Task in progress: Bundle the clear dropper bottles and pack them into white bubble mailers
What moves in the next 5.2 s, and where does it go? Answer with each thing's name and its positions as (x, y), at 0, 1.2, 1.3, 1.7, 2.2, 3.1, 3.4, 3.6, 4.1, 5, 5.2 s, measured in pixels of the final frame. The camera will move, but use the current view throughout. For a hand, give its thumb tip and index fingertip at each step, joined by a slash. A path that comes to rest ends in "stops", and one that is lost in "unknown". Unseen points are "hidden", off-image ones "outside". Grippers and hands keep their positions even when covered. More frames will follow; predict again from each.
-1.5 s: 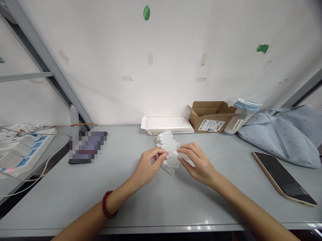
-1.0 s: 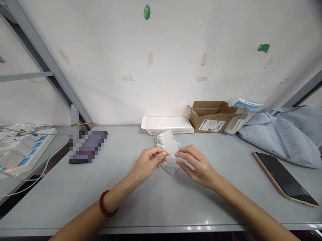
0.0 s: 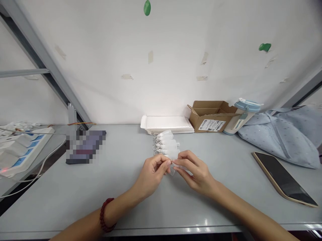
white bubble mailer: (167, 123) (167, 123) (167, 123) (167, 123) (167, 123) (167, 123) (167, 123) (167, 123) (167, 123) (176, 132) (181, 134)
bundle of clear dropper bottles: (173, 166) (173, 157) (170, 154) stops
left hand: (170, 160)/(170, 170) (165, 151)/(164, 158) (160, 147)/(159, 153) (157, 143)/(157, 147) (158, 139)/(159, 139) (157, 142)/(158, 134) (155, 141)/(156, 137) (150, 139)/(153, 137) (146, 134)/(146, 126) (150, 135)/(156, 127) (159, 143)/(166, 133)
right hand: (179, 167)/(173, 164) (178, 162)/(178, 151) (181, 157)/(181, 147) (184, 152)/(183, 144) (182, 153)/(181, 146) (182, 153)/(181, 146) (184, 152)/(182, 145) (184, 152)/(183, 145) (187, 149)/(185, 144) (188, 145)/(189, 131) (186, 148)/(190, 129)

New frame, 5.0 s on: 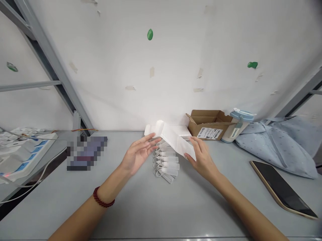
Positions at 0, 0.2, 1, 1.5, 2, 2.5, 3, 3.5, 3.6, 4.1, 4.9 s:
white bubble mailer: (175, 140) (180, 142) (201, 161) (199, 163) (206, 156) (207, 157) (209, 159) (205, 162) (204, 163) (210, 157) (208, 160)
bundle of clear dropper bottles: (168, 159) (168, 159) (168, 159) (168, 159) (168, 159) (168, 159) (168, 159) (168, 159) (169, 159) (169, 160) (167, 149)
bundle of clear dropper bottles: hidden hidden hidden hidden (166, 150) (166, 151) (166, 151) (173, 154) (176, 156) hidden hidden
left hand: (150, 142)/(156, 135) (158, 150)/(165, 141) (174, 174)/(179, 166) (170, 162)/(175, 161) (153, 151)/(156, 150) (155, 152)/(159, 153) (157, 148)/(157, 150) (164, 155)/(166, 157) (169, 161)/(174, 160) (161, 164)/(163, 162) (156, 147)/(155, 150)
right hand: (187, 152)/(187, 139) (184, 156)/(188, 137) (185, 172)/(183, 141) (187, 167)/(183, 152) (194, 157)/(194, 144) (192, 157)/(192, 144) (190, 155)/(190, 142) (187, 159)/(186, 145) (186, 160)/(184, 147) (193, 154)/(193, 141) (190, 156)/(189, 143)

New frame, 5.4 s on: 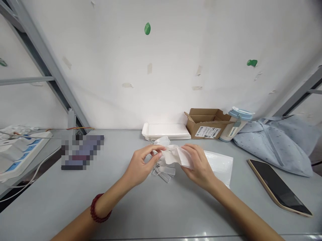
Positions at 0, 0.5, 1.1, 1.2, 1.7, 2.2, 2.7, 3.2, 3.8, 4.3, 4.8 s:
white bubble mailer: (200, 163) (205, 157) (204, 159) (204, 159) (202, 161) (199, 165) (198, 165) (198, 164) (197, 165) (196, 165) (191, 168)
bundle of clear dropper bottles: (167, 171) (165, 171) (164, 171) (162, 166) (165, 152) (170, 157) (166, 155) (168, 154) (170, 156) (169, 157) (170, 164)
left hand: (161, 153)/(165, 151) (154, 172)/(149, 176) (156, 168)/(153, 175) (156, 163)/(153, 169) (155, 148)/(155, 154) (164, 157)/(163, 163) (158, 152)/(159, 153) (159, 153)/(162, 154) (164, 158)/(166, 159) (162, 154)/(160, 152) (167, 164)/(164, 166)
right hand: (183, 160)/(181, 148) (188, 155)/(188, 141) (187, 156)/(186, 142) (187, 156)/(186, 142) (183, 159)/(182, 145) (182, 163)/(178, 150) (182, 163)/(178, 150) (183, 163)/(179, 149) (182, 163)/(179, 150) (182, 165)/(179, 152) (181, 171)/(175, 159)

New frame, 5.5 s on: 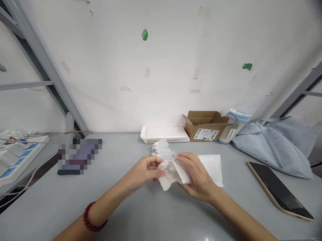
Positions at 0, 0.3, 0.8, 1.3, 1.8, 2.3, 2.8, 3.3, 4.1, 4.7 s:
white bubble mailer: (191, 171) (190, 172) (187, 172) (186, 170) (182, 174) (182, 172) (183, 171) (183, 173) (182, 177) (183, 179)
bundle of clear dropper bottles: (170, 169) (171, 174) (170, 175) (169, 174) (168, 180) (171, 179) (174, 176) (172, 178) (169, 187) hidden
left hand: (168, 174)/(167, 171) (169, 177)/(168, 175) (171, 177)/(167, 176) (168, 172)/(167, 172) (161, 184)/(163, 181) (171, 179)/(170, 178) (172, 183)/(170, 178) (171, 192)/(170, 181) (173, 180)/(170, 180) (173, 178)/(161, 182)
right hand: (180, 176)/(175, 160) (180, 179)/(172, 164) (177, 180)/(171, 162) (178, 173)/(172, 158) (178, 177)/(170, 160) (178, 176)/(172, 159) (180, 173)/(174, 157) (180, 174)/(174, 158) (178, 183)/(168, 165) (181, 185)/(168, 169)

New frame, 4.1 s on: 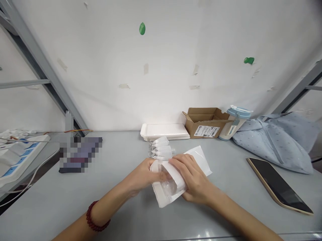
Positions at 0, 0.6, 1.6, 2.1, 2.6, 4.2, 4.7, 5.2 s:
white bubble mailer: (182, 174) (183, 176) (183, 178) (178, 169) (179, 166) (211, 150) (206, 147) (205, 148)
left hand: (173, 177)/(170, 177) (173, 175)/(161, 179) (170, 174)/(156, 178) (168, 161)/(166, 178) (158, 152)/(160, 172) unknown
right hand: (178, 179)/(168, 162) (181, 182)/(167, 167) (178, 186)/(165, 171) (181, 171)/(172, 156) (183, 166)/(170, 161) (193, 148)/(190, 143) (195, 152)/(191, 151) (192, 159)/(188, 155)

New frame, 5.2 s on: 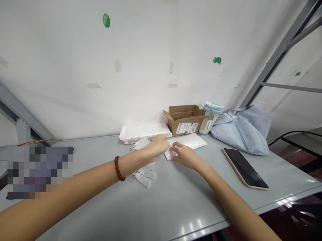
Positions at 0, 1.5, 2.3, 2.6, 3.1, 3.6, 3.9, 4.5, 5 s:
white bubble mailer: (185, 145) (164, 154) stops
white bubble mailer: (145, 132) (154, 131) (164, 153) (169, 168) (183, 150) (183, 152) (184, 152) (183, 153) (174, 163)
bundle of clear dropper bottles: hidden hidden hidden hidden (141, 156) (141, 156) (142, 157) (135, 152) (142, 158)
left hand: (166, 145)/(169, 140) (164, 145)/(162, 151) (139, 154)/(140, 156) (147, 163)/(143, 172) (131, 155)/(132, 159) (133, 163)/(138, 163) (134, 163)/(138, 164) (131, 153)/(131, 155) (141, 160)/(147, 158)
right hand: (174, 157)/(171, 153) (172, 143)/(168, 141) (159, 166)/(152, 148) (156, 178)/(150, 157) (168, 151)/(168, 139) (167, 152)/(167, 140) (167, 151)/(166, 140) (166, 153)/(165, 142) (160, 165)/(154, 154)

